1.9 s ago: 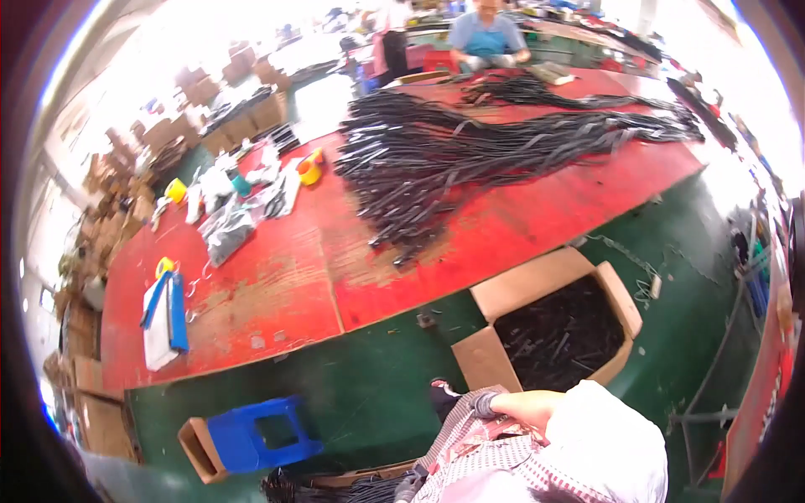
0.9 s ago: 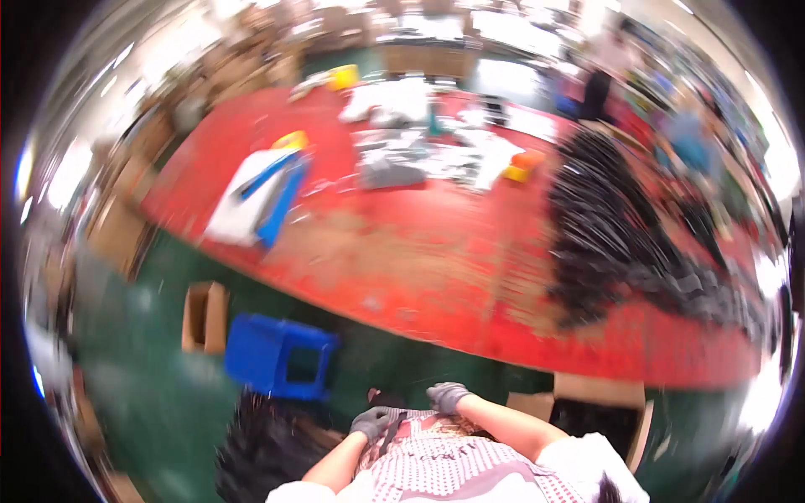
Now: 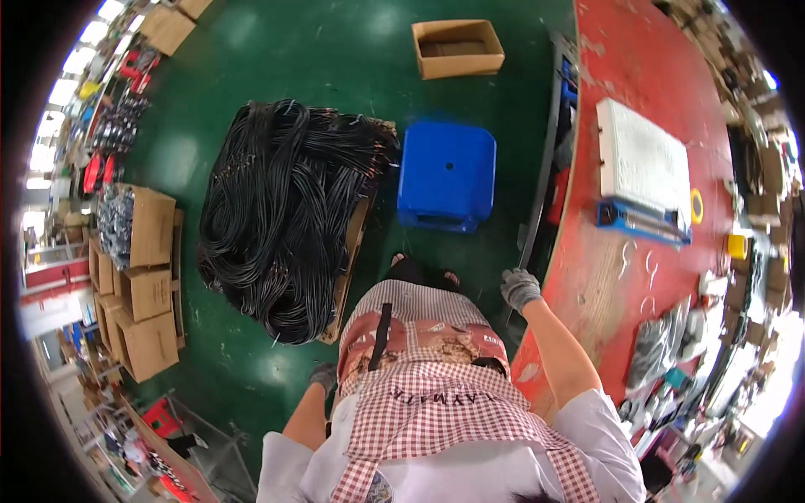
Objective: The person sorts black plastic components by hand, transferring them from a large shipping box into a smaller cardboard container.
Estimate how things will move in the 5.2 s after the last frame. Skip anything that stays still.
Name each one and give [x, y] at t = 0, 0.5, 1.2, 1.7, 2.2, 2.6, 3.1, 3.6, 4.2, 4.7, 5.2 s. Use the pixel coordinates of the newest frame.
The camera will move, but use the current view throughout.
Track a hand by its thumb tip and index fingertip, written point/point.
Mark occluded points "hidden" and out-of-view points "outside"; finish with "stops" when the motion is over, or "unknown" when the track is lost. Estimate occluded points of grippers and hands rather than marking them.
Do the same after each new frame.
small open cardboard box: [457, 49] [457, 49] [457, 49] [457, 49] [457, 49] [451, 48] [378, 33] [284, 188] [330, 342] [347, 392] [367, 440]
left hand: [330, 366]/[333, 368] [326, 322]/[329, 324] [343, 338]/[346, 335] [313, 280]/[314, 280] [345, 279]/[346, 283] [449, 273]/[458, 300] [448, 278]/[453, 285] [455, 298]/[453, 297] [493, 260]/[493, 256] [481, 310]/[485, 304] [420, 432]/[404, 398]
right hand: [502, 285]/[506, 279] [503, 289]/[502, 288] [442, 192]/[442, 189] [413, 117]/[419, 121] [419, 77]/[433, 76] [446, 72]/[457, 72] [133, 171]/[153, 159] [306, 122]/[304, 119] [321, 300]/[306, 295] [327, 357]/[310, 350] [378, 442]/[359, 439]

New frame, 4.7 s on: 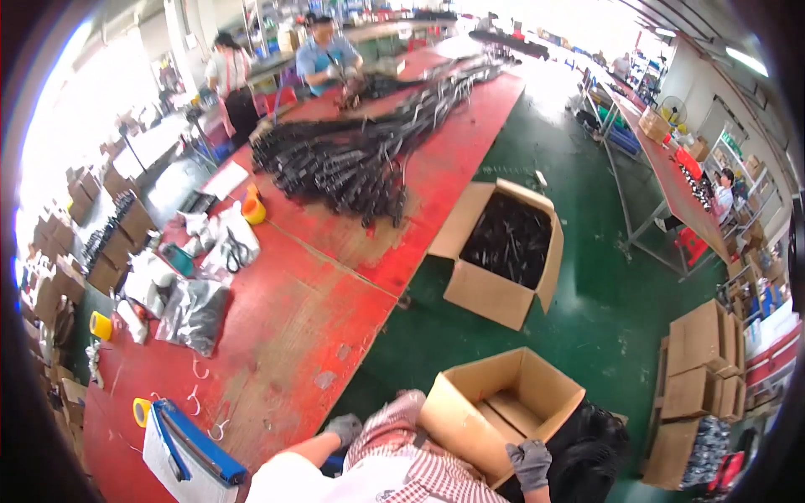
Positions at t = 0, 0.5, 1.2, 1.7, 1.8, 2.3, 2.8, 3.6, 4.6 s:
small open cardboard box: [501, 409] [499, 344] [449, 275] [447, 273] [446, 277] [465, 345] [432, 345] [432, 345] [415, 366]
left hand: [361, 426]/[356, 424] [444, 350]/[450, 377] [452, 296]/[461, 302] [468, 282]/[474, 284] [473, 285]/[478, 287] [515, 356]/[516, 357] [510, 356]/[507, 364] [582, 326]/[580, 342] [438, 372]/[429, 370]
right hand: [506, 447]/[519, 453] [487, 370]/[504, 375] [544, 334]/[547, 334] [575, 315]/[578, 319] [581, 311]/[583, 314] [608, 303]/[608, 302] [611, 292]/[612, 292] [606, 272]/[608, 278] [529, 228]/[522, 221]

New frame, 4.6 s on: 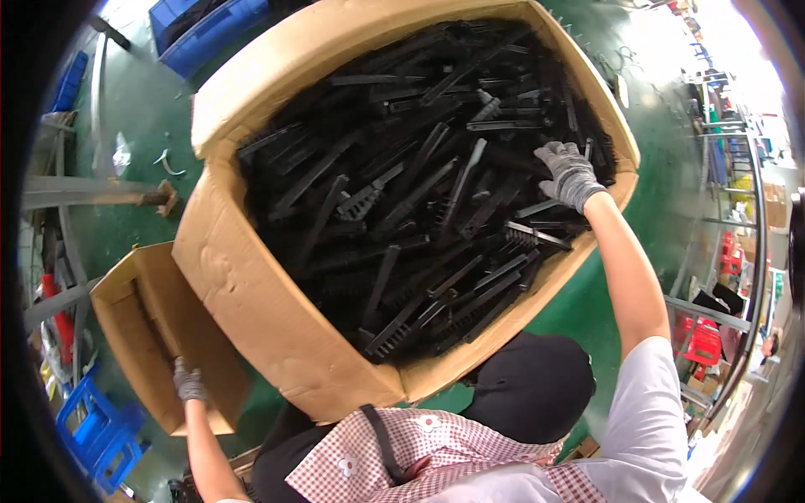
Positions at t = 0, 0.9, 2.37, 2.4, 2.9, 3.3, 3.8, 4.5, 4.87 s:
handful of black plastic combs: hidden hidden [198, 361] [186, 373] hidden hidden hidden hidden hidden
handful of black plastic combs: hidden hidden hidden hidden hidden hidden [425, 147] [127, 370] hidden
handful of black plastic combs: hidden hidden hidden hidden hidden hidden [451, 196] [243, 376] hidden
left hand: [196, 366]/[185, 356] [321, 214]/[303, 190] [166, 417]/[151, 407] [159, 422]/[144, 411] [313, 238]/[313, 215] [387, 181]/[376, 162] [394, 171]/[376, 168] [157, 397]/[150, 392] [150, 344]/[141, 331]
right hand: [546, 183]/[541, 151] [523, 191]/[517, 167] [190, 373]/[205, 364] [171, 375]/[186, 365] [445, 173]/[434, 160] [440, 157]/[426, 148] [470, 205]/[472, 200] [297, 415]/[302, 395] [333, 371]/[331, 357]

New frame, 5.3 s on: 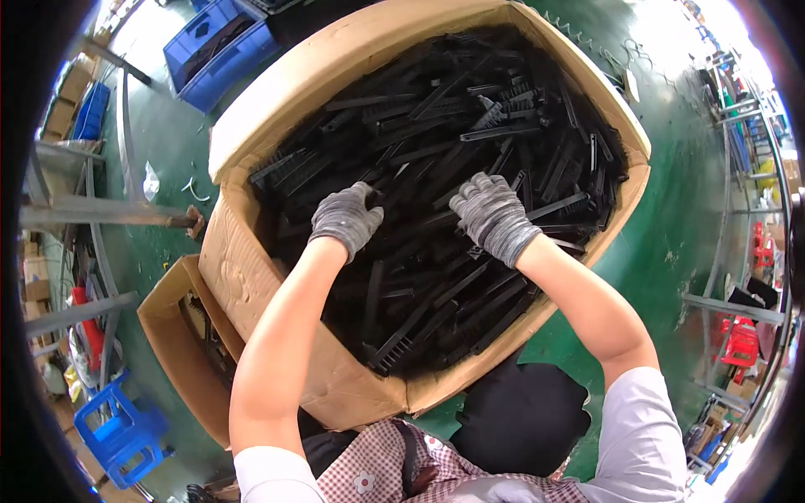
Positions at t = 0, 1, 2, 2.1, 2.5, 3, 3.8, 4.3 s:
handful of black plastic combs: hidden hidden hidden hidden hidden hidden [252, 228] [157, 410]
handful of black plastic combs: hidden hidden hidden hidden hidden hidden [551, 158] [214, 355]
left hand: [379, 211]/[361, 193] [402, 189]/[386, 181] [169, 393]/[154, 381] [161, 376]/[149, 362] [358, 216]/[349, 204] [373, 188]/[363, 167] [247, 197]/[253, 194] [147, 412]/[135, 407]
right hand: [462, 218]/[464, 200] [487, 150]/[470, 138] [222, 394]/[204, 364] [277, 404]/[262, 383] [466, 163]/[453, 154] [457, 160]/[449, 155] [551, 132]/[544, 148] [194, 362]/[213, 357]

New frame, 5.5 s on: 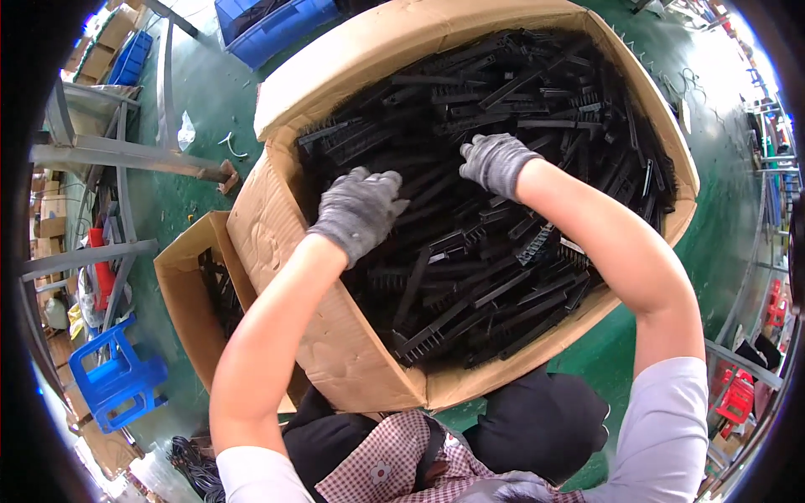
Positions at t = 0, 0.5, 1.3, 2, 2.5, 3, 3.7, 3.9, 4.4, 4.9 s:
handful of black plastic combs: hidden [594, 176] [253, 302] hidden hidden hidden hidden hidden hidden hidden
handful of black plastic combs: hidden hidden hidden hidden [456, 250] [424, 258] [249, 259] [181, 314] hidden hidden
handful of black plastic combs: hidden hidden hidden hidden [504, 84] [492, 86] [501, 138] [338, 218] hidden hidden
left hand: [401, 208]/[388, 194] [407, 196]/[404, 191] [144, 350]/[141, 345] [418, 264]/[416, 232] [438, 249]/[431, 229] [394, 263]/[386, 245] [211, 298]/[194, 292] [157, 356]/[146, 353] [183, 358]/[177, 347] [409, 180]/[411, 170]
right hand: [486, 173]/[476, 167] [618, 178]/[625, 163] [265, 256]/[266, 237] [564, 183]/[567, 175] [543, 105]/[545, 102] [499, 91]/[506, 72] [530, 66]/[535, 46] [360, 182]/[356, 144] [278, 333]/[270, 302] [489, 140]/[477, 125]

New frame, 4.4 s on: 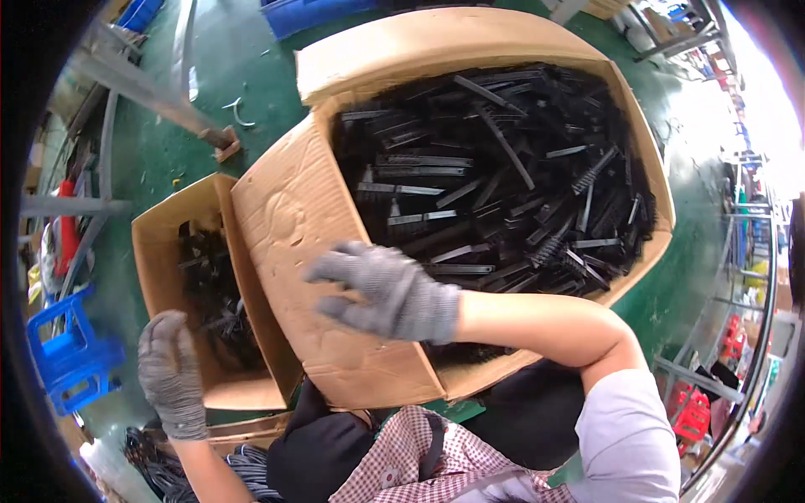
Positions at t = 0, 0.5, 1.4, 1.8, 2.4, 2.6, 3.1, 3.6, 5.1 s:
handful of black plastic combs: hidden hidden hidden hidden [507, 176] [524, 162] [555, 137] hidden hidden
handful of black plastic combs: hidden hidden hidden hidden hidden [454, 168] [442, 145] hidden hidden
left hand: [180, 332]/[176, 317] [446, 179]/[447, 170] [437, 161]/[431, 156] [450, 177]/[452, 166] [456, 198]/[453, 192] [456, 204]/[453, 201] [350, 215]/[342, 190] [137, 328]/[120, 307] [444, 227]/[435, 207]
right hand: [325, 309]/[317, 273] [523, 158]/[513, 143] [523, 145]/[517, 133] [538, 163]/[526, 151] [533, 176]/[526, 161] [566, 163]/[558, 150] [594, 211]/[570, 190] [227, 334]/[226, 261] [521, 216]/[515, 213]

